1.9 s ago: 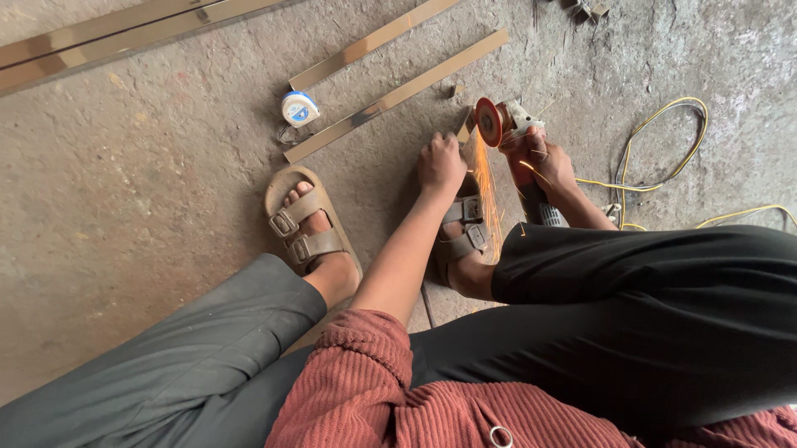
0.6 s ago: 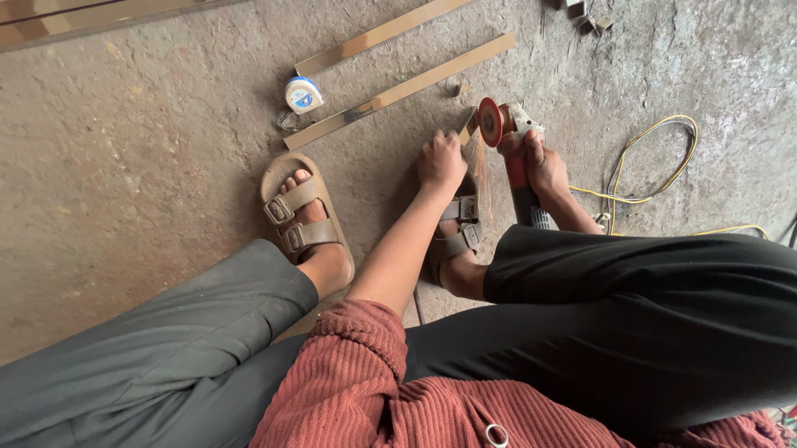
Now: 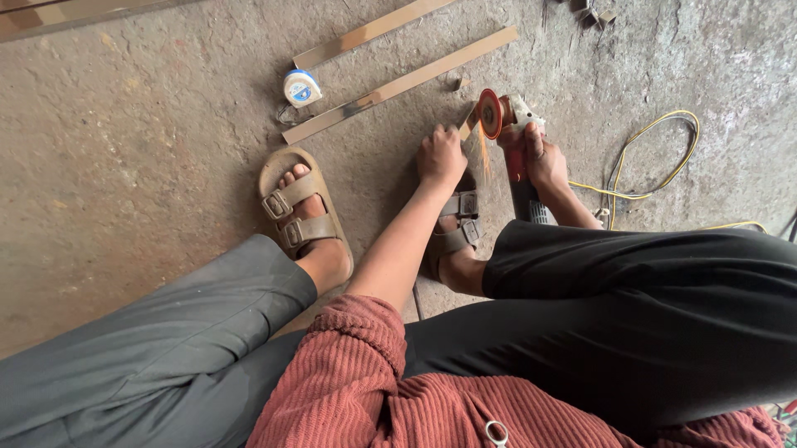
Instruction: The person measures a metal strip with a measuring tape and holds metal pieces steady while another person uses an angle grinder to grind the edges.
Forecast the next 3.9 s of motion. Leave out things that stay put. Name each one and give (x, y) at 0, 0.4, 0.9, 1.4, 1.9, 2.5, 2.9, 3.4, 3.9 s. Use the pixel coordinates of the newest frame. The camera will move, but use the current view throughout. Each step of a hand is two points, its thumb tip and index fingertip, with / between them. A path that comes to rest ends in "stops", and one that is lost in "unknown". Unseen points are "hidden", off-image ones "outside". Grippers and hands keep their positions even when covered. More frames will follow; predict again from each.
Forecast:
red angle grinder: (518, 156) (518, 156) (521, 151) (726, 121) (732, 159) (778, 170) (707, 148) (557, 150) (538, 152)
left hand: (453, 145)/(452, 138) (455, 146)/(453, 139) (459, 152)/(458, 141) (463, 139)/(461, 136) (468, 140)/(462, 134) (476, 140)/(466, 130) (471, 137)/(462, 132) (466, 135)/(459, 130) (463, 137)/(461, 132)
right hand: (533, 126)/(528, 158) (534, 125)/(528, 151) (534, 123)/(528, 151) (791, 116)/(725, 95) outside/(720, 149) outside/(762, 156) outside/(709, 150) (585, 123)/(569, 152) (555, 119)/(540, 153)

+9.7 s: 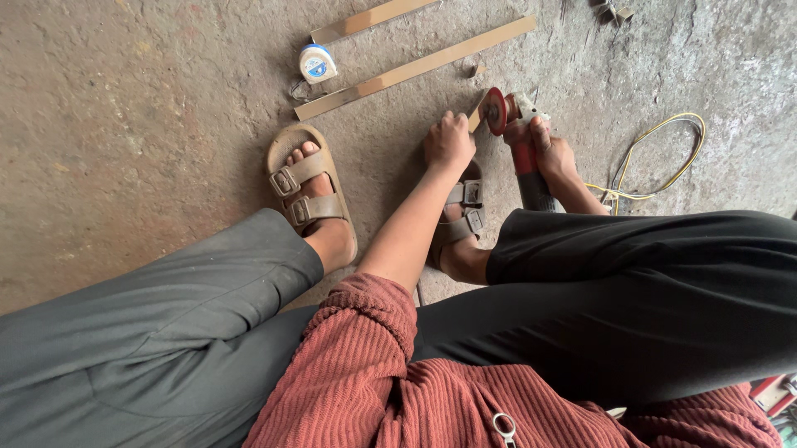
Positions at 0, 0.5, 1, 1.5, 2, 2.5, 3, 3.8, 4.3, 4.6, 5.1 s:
short square metal tube: (476, 118) (475, 119) (475, 120) (466, 141) (515, 134) (399, 123) stops
red angle grinder: (522, 148) (523, 153) (588, 164) (608, 155) (708, 147) (658, 144) (588, 139) (582, 141) stops
left hand: (467, 134)/(461, 127) (467, 133)/(461, 126) (464, 120)/(463, 116) (453, 159)/(451, 138) (520, 141)/(528, 114) (440, 121)/(441, 111) (438, 125)/(451, 111) stops
right hand: (537, 121)/(531, 156) (538, 127)/(533, 160) (622, 149)/(584, 166) (656, 146)/(605, 147) (778, 141)/(697, 137) (666, 96)/(657, 128) (579, 100)/(589, 130) (566, 100)/(576, 134) stops

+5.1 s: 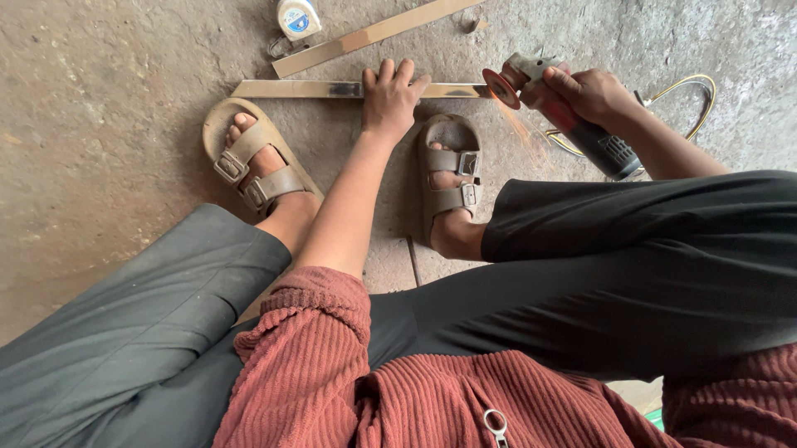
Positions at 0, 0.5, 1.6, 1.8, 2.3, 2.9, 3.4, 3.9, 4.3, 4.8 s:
red angle grinder: (564, 115) (567, 118) (575, 123) (572, 128) (572, 128) (571, 128) (569, 128) (569, 126) (568, 123) (563, 121)
right hand: (549, 72)/(565, 104) (552, 76)/(568, 107) (571, 79)/(576, 112) (562, 88)/(575, 119) (559, 87)/(572, 118) (560, 88)/(574, 120) (560, 87)/(571, 118) (559, 87)/(571, 117) (558, 82)/(569, 109) (555, 83)/(567, 108)

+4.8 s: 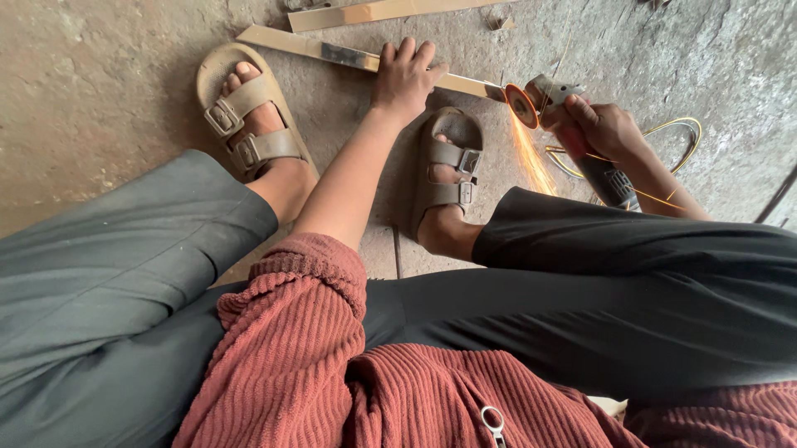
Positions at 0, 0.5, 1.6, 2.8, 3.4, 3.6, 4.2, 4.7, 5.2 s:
short square metal tube: (372, 63) (373, 63) (370, 62) (371, 62) (403, 46) (444, 35) (472, 27) (458, 16) (479, 23)
red angle grinder: (572, 138) (573, 137) (569, 132) (600, 110) (638, 119) (623, 117) (602, 92) (600, 21) (604, 30)
left hand: (422, 79)/(443, 67) (424, 79)/(444, 69) (424, 79)/(443, 69) (420, 76)/(428, 69) (437, 43)/(444, 36) (451, 40)/(452, 18) (464, 48)/(455, 24) (460, 32)/(438, 16) (483, 34)/(466, 18)
right hand: (572, 99)/(576, 127) (572, 98)/(579, 128) (569, 92)/(577, 125) (620, 68)/(602, 104) (702, 87)/(641, 98) (675, 83)/(630, 98) (612, 62)/(620, 83) (574, 35)/(611, 43) (580, 56)/(615, 53)

